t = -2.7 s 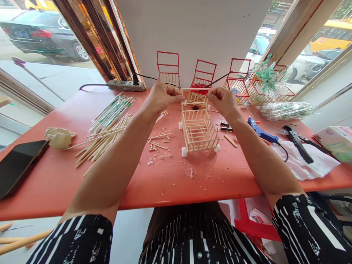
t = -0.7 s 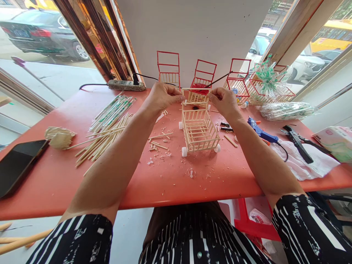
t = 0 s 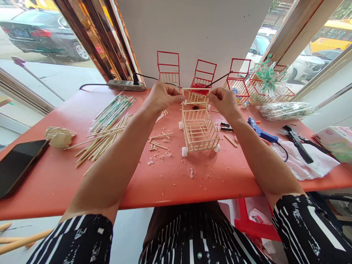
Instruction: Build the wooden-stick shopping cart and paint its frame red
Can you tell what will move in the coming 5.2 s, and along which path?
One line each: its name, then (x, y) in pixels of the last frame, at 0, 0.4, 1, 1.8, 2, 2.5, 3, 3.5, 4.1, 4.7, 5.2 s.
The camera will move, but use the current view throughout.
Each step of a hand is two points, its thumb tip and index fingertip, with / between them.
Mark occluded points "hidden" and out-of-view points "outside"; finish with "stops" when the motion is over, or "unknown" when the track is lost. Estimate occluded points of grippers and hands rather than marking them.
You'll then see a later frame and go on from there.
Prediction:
left hand: (185, 98)/(181, 97) (184, 99)/(181, 96) (185, 99)/(182, 97) (185, 99)/(182, 97) (185, 93)/(180, 94) (178, 82)/(173, 87) (176, 99)/(175, 99) (181, 119)/(182, 114) (185, 123)/(189, 121) (185, 116)/(186, 114) (188, 115)/(186, 113)
right hand: (208, 95)/(209, 98) (207, 95)/(208, 98) (207, 94)/(208, 97) (208, 93)/(209, 97) (208, 90)/(211, 98) (220, 78)/(214, 89) (220, 90)/(215, 94) (215, 110)/(208, 112) (215, 116)/(210, 119) (216, 113)/(213, 113) (216, 114)/(211, 113)

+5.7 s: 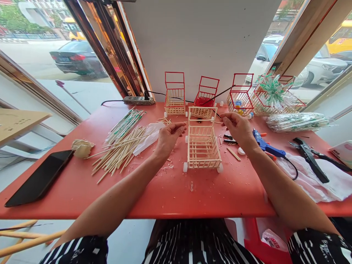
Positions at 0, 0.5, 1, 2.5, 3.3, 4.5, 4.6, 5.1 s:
blue hot glue gun: (267, 147) (267, 147) (267, 147) (271, 131) (238, 130) (234, 130) stops
left hand: (186, 127)/(186, 125) (185, 127)/(185, 125) (184, 126)/(184, 126) (184, 128)/(186, 127) (186, 126)/(187, 130) (185, 128)/(187, 133) stops
right hand: (223, 118)/(219, 117) (222, 114)/(222, 126) (231, 108)/(237, 124) (268, 141)/(269, 140) (235, 137)/(236, 138) stops

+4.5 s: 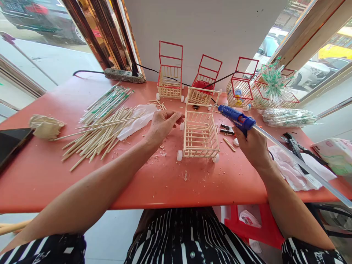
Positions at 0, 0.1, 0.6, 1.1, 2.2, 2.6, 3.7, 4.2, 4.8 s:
blue hot glue gun: (238, 118) (237, 118) (239, 118) (237, 118) (239, 118) (238, 118) (244, 117) (245, 109) (242, 110)
right hand: (233, 126)/(234, 126) (234, 126)/(234, 127) (234, 126)/(235, 126) (233, 127)/(238, 129) (235, 127)/(239, 126) (234, 126)/(238, 125) (237, 124)/(242, 128) (239, 115)/(241, 122) (240, 115)/(239, 121)

